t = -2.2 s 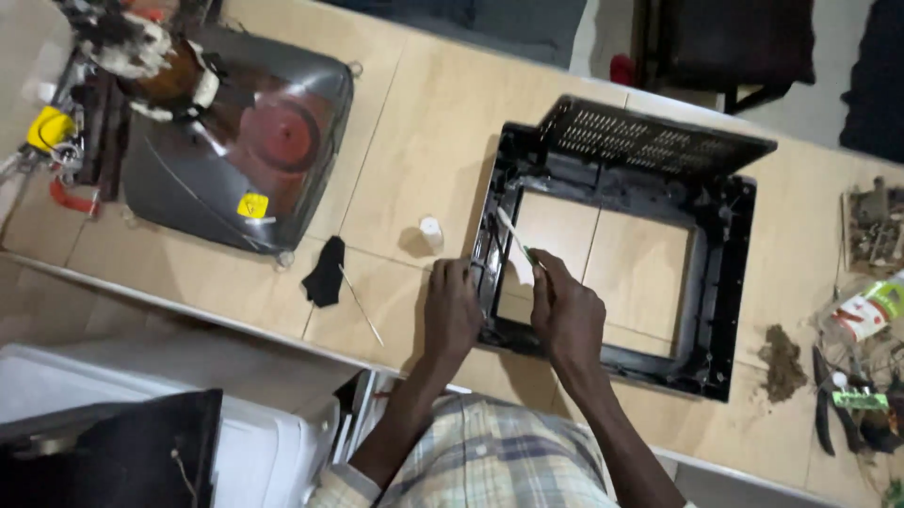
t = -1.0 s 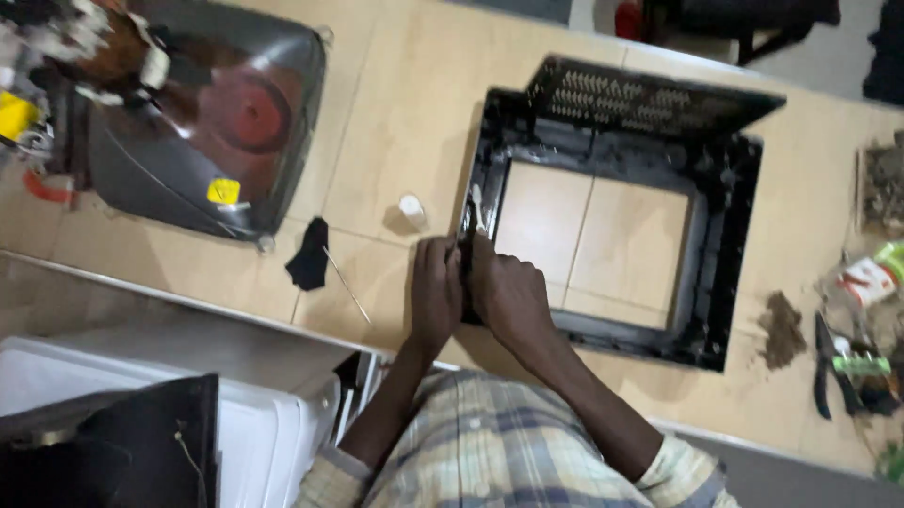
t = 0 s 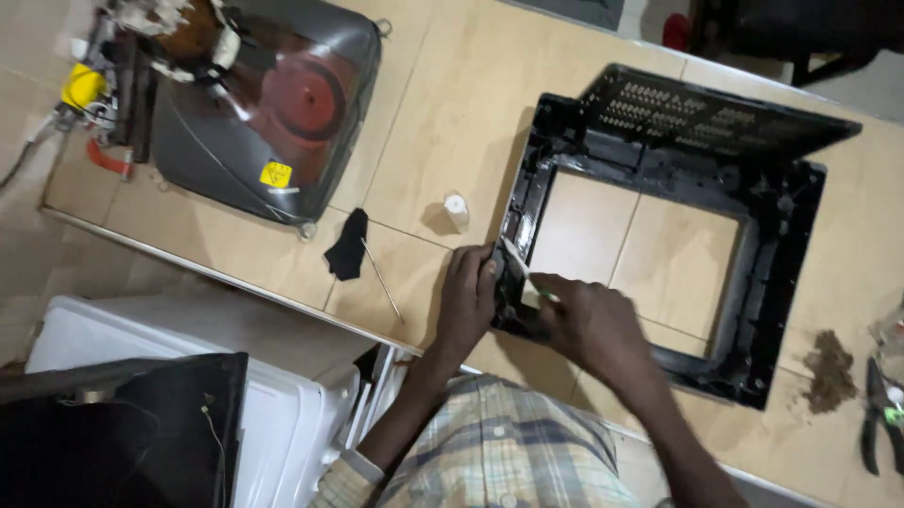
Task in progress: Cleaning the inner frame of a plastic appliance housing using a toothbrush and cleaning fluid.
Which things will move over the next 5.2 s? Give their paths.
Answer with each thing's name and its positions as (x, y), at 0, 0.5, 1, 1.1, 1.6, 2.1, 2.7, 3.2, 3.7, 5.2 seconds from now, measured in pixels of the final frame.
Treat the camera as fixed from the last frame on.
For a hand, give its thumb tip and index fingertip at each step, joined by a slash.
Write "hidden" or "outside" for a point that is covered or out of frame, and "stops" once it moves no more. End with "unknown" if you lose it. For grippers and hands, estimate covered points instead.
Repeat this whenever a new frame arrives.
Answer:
green and white toothbrush: (530, 278) (529, 253) (540, 267) (539, 265) (561, 216) (553, 224) (529, 262) (575, 220) (560, 179) (628, 220)
left hand: (488, 259)/(495, 251) (489, 260)/(494, 256) (493, 259)/(499, 254) (493, 258)/(502, 252) (494, 264)/(499, 234) (494, 264)/(502, 229) (492, 263)/(497, 230) (491, 264)/(500, 231) (491, 265)/(494, 231) (430, 261)/(438, 244)
right hand: (544, 309)/(531, 288) (553, 262)/(557, 263) (554, 270)/(540, 267) (554, 274)/(539, 274) (554, 209)/(547, 204) (539, 217)/(535, 211) (526, 280)/(516, 259) (575, 219)/(566, 208) (564, 167)/(550, 186) (668, 217)/(650, 224)

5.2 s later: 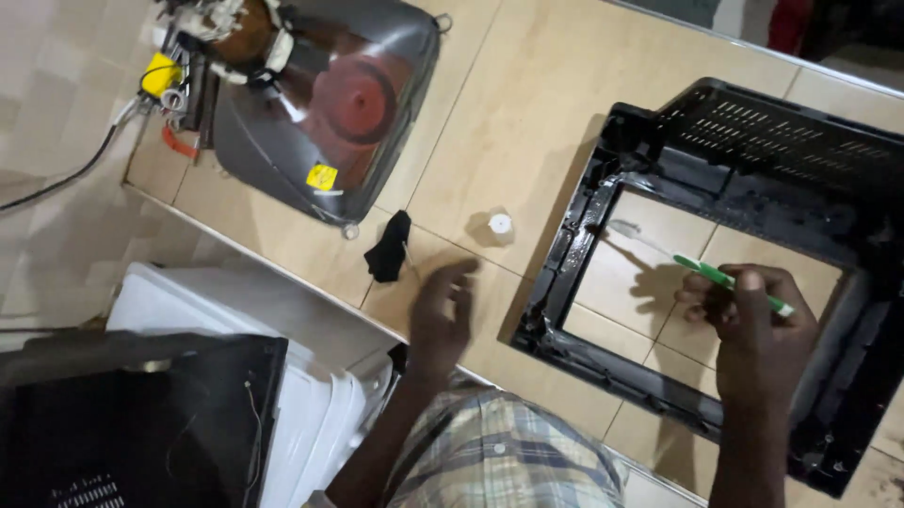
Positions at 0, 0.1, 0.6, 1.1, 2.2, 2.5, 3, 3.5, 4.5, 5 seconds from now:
green and white toothbrush: (695, 265) (687, 265) (647, 271) (642, 266) (609, 263) (600, 259) (577, 272) (561, 260) (556, 242) (559, 246)
left hand: (463, 284)/(476, 264) (413, 276)/(423, 258) (400, 277)/(382, 252) (520, 248)/(499, 200) (517, 250)/(512, 202) (509, 242)/(485, 199) (539, 296)/(521, 259) (534, 282)/(537, 248) (541, 291)/(541, 234) (546, 295)/(541, 230)
right hand: (746, 270)/(722, 272) (723, 284)/(709, 278) (680, 295)/(653, 287) (668, 288)/(644, 271) (634, 284)/(612, 263) (613, 291)/(604, 261) (584, 288)/(582, 262) (547, 293)/(548, 271) (547, 277)/(550, 256) (545, 282)/(545, 273)

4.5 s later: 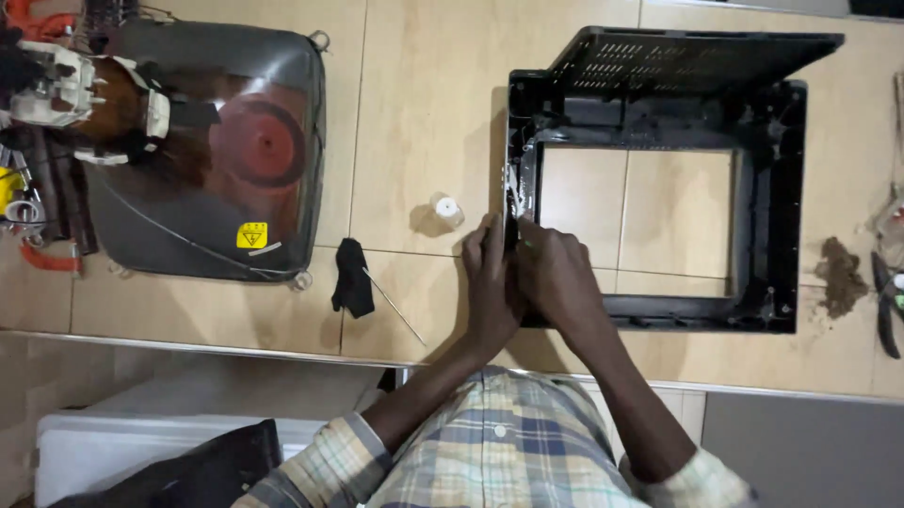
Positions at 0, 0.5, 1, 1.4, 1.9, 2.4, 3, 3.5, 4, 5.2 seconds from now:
green and white toothbrush: (516, 214) (521, 218) (526, 226) (553, 225) (530, 229) (576, 240) (548, 207) (533, 227) (529, 206) (560, 274)
left hand: (520, 264)/(500, 212) (525, 266)/(499, 208) (516, 258)/(500, 204) (519, 248)/(501, 209) (512, 244)/(503, 203) (511, 241)/(504, 203) (520, 236)/(515, 200) (520, 242)/(513, 202) (514, 240)/(510, 205) (503, 244)/(508, 211)
right hand: (521, 249)/(514, 229) (521, 254)/(515, 246) (531, 255)/(522, 232) (567, 256)/(557, 227) (528, 264)/(516, 252) (589, 271)/(569, 239) (556, 245)/(544, 218) (539, 265)/(534, 258) (536, 241)/(531, 228) (580, 281)/(544, 269)

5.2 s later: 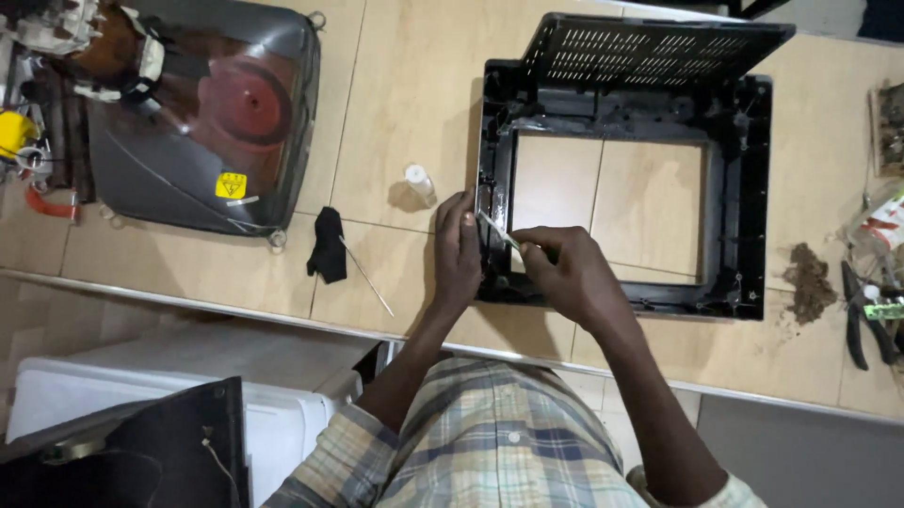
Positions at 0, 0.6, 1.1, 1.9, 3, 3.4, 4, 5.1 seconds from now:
green and white toothbrush: (513, 243) (508, 237) (507, 214) (518, 237) (513, 205) (508, 191) (501, 185) (515, 176)
left hand: (466, 218)/(474, 189) (465, 218)/(472, 190) (512, 279)/(471, 217) (519, 297)/(471, 221) (519, 295)/(472, 216) (519, 294)/(473, 217) (518, 296)/(471, 221) (513, 282)/(471, 217)
right hand: (530, 249)/(499, 238) (520, 233)/(511, 228) (504, 205)/(508, 211) (503, 240)/(499, 235) (526, 180)/(519, 188) (518, 172)/(507, 172) (507, 162)/(497, 165) (527, 150)/(517, 154)

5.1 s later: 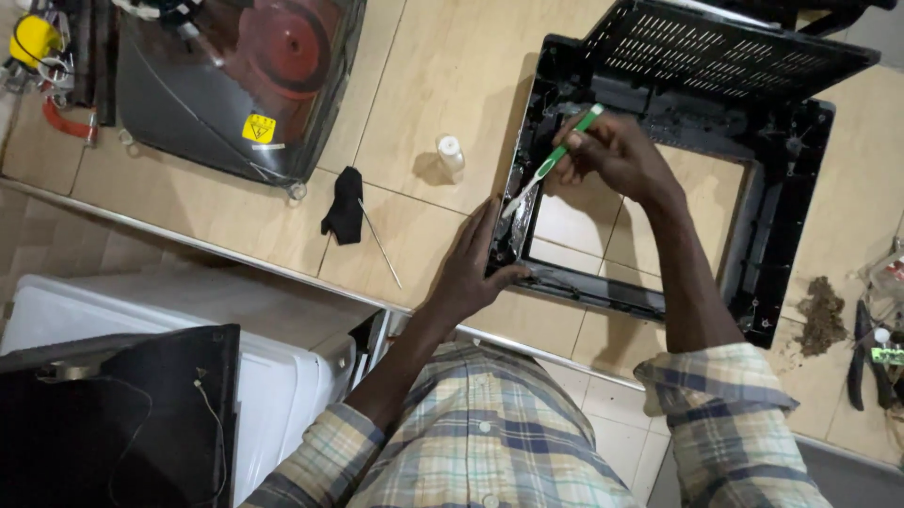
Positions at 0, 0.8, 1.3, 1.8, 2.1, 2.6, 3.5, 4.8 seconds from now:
green and white toothbrush: (551, 161) (571, 211) (542, 249) (645, 238) (561, 237) (513, 260) (530, 240) (543, 233)
left hand: (531, 270)/(498, 197) (530, 267)/(497, 198) (530, 295)/(504, 197) (529, 294)/(503, 195) (529, 293)/(519, 201) stops
right hand: (569, 135)/(557, 139) (606, 184)/(592, 193) (528, 244)/(535, 254) (683, 204)/(658, 228) (559, 217)/(562, 233) (513, 267)/(503, 253) (524, 237)/(531, 237) (542, 239)/(537, 236)

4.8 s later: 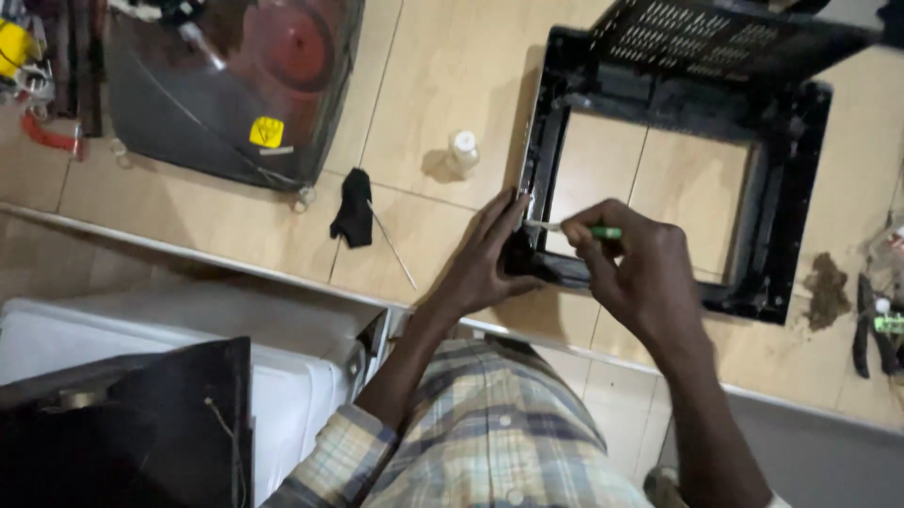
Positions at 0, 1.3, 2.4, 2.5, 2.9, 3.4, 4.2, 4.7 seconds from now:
green and white toothbrush: (571, 229) (569, 243) (561, 281) (564, 283) (538, 264) (534, 289) (589, 286) (552, 260)
left hand: (546, 289)/(529, 193) (559, 267)/(545, 173) (546, 268)/(543, 177) stops
right hand: (570, 235)/(564, 233) (560, 249)/(560, 246) (565, 302)/(558, 266) (571, 310)/(565, 277) (538, 293)/(536, 258) (540, 309)/(534, 279) (595, 300)/(584, 280) (558, 285)/(551, 256)

